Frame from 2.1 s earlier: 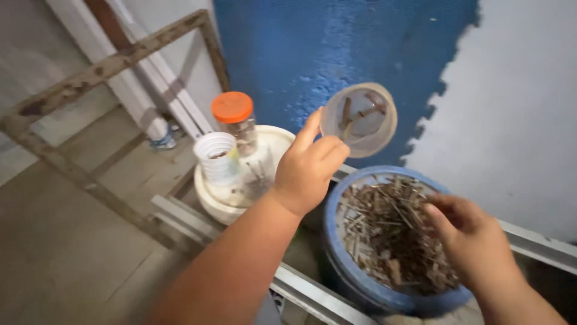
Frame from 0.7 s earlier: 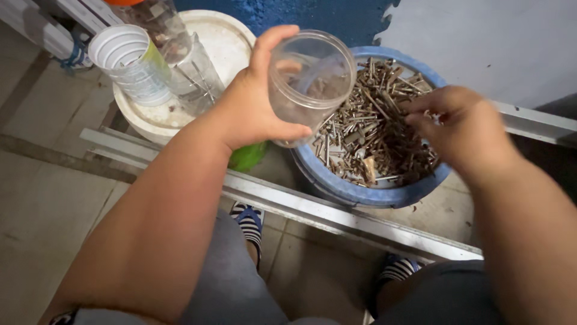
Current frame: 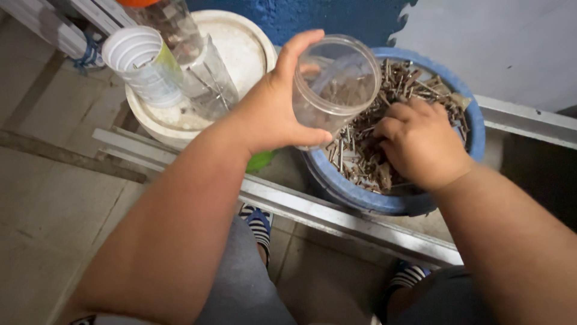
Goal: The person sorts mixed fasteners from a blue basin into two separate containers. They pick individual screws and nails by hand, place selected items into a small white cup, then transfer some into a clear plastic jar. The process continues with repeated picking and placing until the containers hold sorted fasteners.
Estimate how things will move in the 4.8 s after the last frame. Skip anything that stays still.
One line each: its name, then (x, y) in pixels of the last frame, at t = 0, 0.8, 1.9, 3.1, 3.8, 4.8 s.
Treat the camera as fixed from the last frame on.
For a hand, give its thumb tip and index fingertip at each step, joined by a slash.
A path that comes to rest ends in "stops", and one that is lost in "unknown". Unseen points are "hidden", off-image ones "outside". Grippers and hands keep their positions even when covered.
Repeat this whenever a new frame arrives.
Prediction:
clear plastic jar without lid: (332, 90) (342, 96) (333, 90) (334, 93) (333, 89) (347, 80)
left hand: (328, 140)/(319, 34) (332, 149)/(335, 40) (324, 145)/(323, 36) (324, 149)/(324, 40) (324, 145)/(324, 35) (354, 136)/(348, 18)
right hand: (385, 145)/(378, 134) (436, 93)/(437, 72) (408, 110)/(395, 93) (414, 91)/(410, 73) (433, 121)/(424, 101) (381, 82)/(384, 65)

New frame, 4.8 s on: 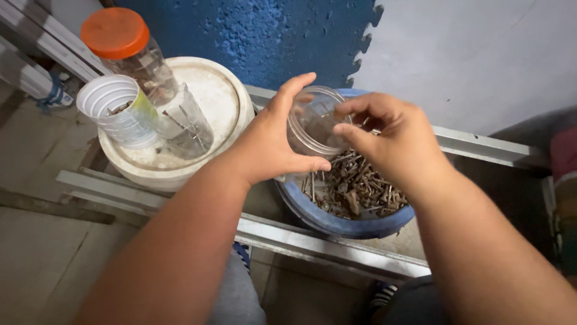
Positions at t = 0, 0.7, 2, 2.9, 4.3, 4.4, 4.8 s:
thick bent rusty nail: hidden hidden hidden hidden (406, 109) (396, 102) hidden
left hand: (326, 172)/(312, 75) (320, 158)/(298, 71) (316, 167)/(300, 80) (319, 169)/(304, 83) (317, 171)/(303, 84) stops
right hand: (345, 126)/(346, 112) (403, 171)/(403, 159) (394, 170)/(393, 158) (382, 131)/(383, 122) (424, 111)/(431, 104) (415, 102)/(426, 97) (386, 111)/(387, 104)

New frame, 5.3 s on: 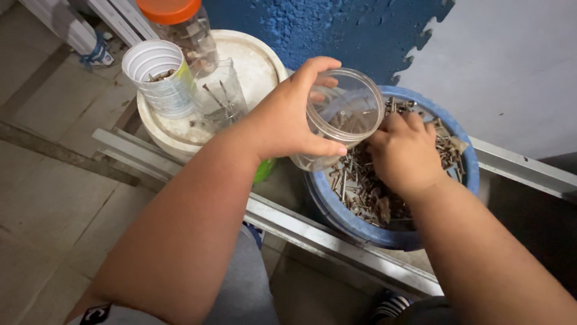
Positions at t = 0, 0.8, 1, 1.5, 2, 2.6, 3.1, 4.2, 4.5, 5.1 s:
dark rusty nail: hidden (428, 113) (420, 91) hidden hidden hidden hidden hidden hidden hidden
long screw with rusty head: hidden hidden hidden hidden hidden hidden hidden hidden (442, 129) (402, 94)
right hand: (377, 148)/(370, 141) (440, 99)/(445, 98) (451, 86)/(455, 87) (494, 84)/(495, 79) (448, 125)/(433, 112) (439, 129)/(427, 123) (456, 116)/(459, 110) (417, 143)/(426, 136) (443, 133)/(445, 129) (443, 111)/(430, 101)

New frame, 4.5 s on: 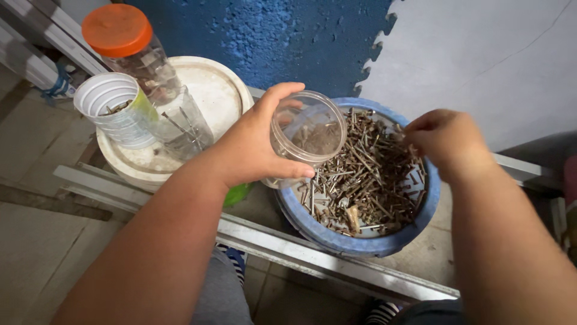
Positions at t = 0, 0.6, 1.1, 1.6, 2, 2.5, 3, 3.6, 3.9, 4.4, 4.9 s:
long screw with rusty head: (406, 135) (360, 108) hidden hidden hidden hidden hidden hidden hidden hidden hidden
long brown metal strip: hidden hidden hidden hidden hidden hidden hidden (409, 132) (409, 132) (409, 135) (422, 117)
right hand: (407, 139)/(409, 134) (399, 121)/(386, 112) (445, 113)/(440, 105) (416, 160)/(413, 151) (382, 157)/(374, 138) (396, 151)/(393, 139) (355, 173)/(355, 147) (416, 145)/(417, 136) (417, 154)/(426, 152) (414, 155)/(422, 153) (440, 122)/(443, 122)

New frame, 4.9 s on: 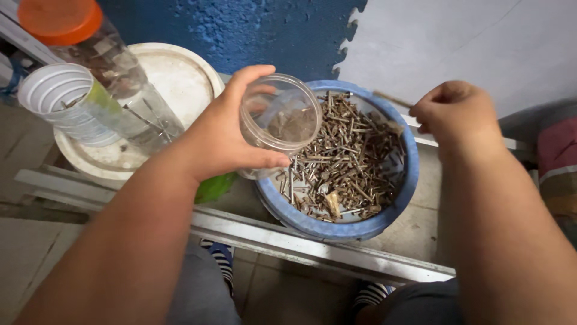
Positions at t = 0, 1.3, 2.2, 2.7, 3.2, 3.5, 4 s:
right hand: (412, 103)/(415, 103) (391, 128)/(368, 108) (381, 107)/(375, 99) (347, 113)/(326, 89) (409, 119)/(410, 109) (393, 132)/(399, 125) (390, 123)/(396, 116)

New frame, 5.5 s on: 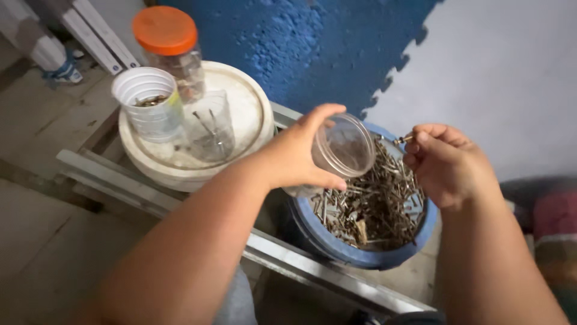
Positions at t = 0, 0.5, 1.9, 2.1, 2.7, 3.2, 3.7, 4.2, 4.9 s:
clear plastic jar without lid: (337, 152) (349, 139) (361, 142) (354, 138) (354, 136) (357, 134) (356, 133) stops
small brass-coloured screw: (404, 139) (249, 67) hidden hidden hidden hidden hidden hidden hidden
left hand: (339, 190)/(339, 108) (351, 182)/(347, 97) (367, 178)/(365, 101) (355, 176)/(355, 97) (353, 178)/(355, 94) (355, 177)/(359, 95) (355, 178)/(358, 92) (351, 177)/(355, 91) (351, 174)/(348, 89)
right hand: (424, 136)/(420, 134) (270, 45)/(271, 48) (436, 168)/(434, 161) (423, 177)/(417, 162) (403, 207)/(379, 184) (404, 183)/(403, 174) (421, 165)/(421, 157) (431, 170)/(427, 163) (429, 173)/(426, 162)

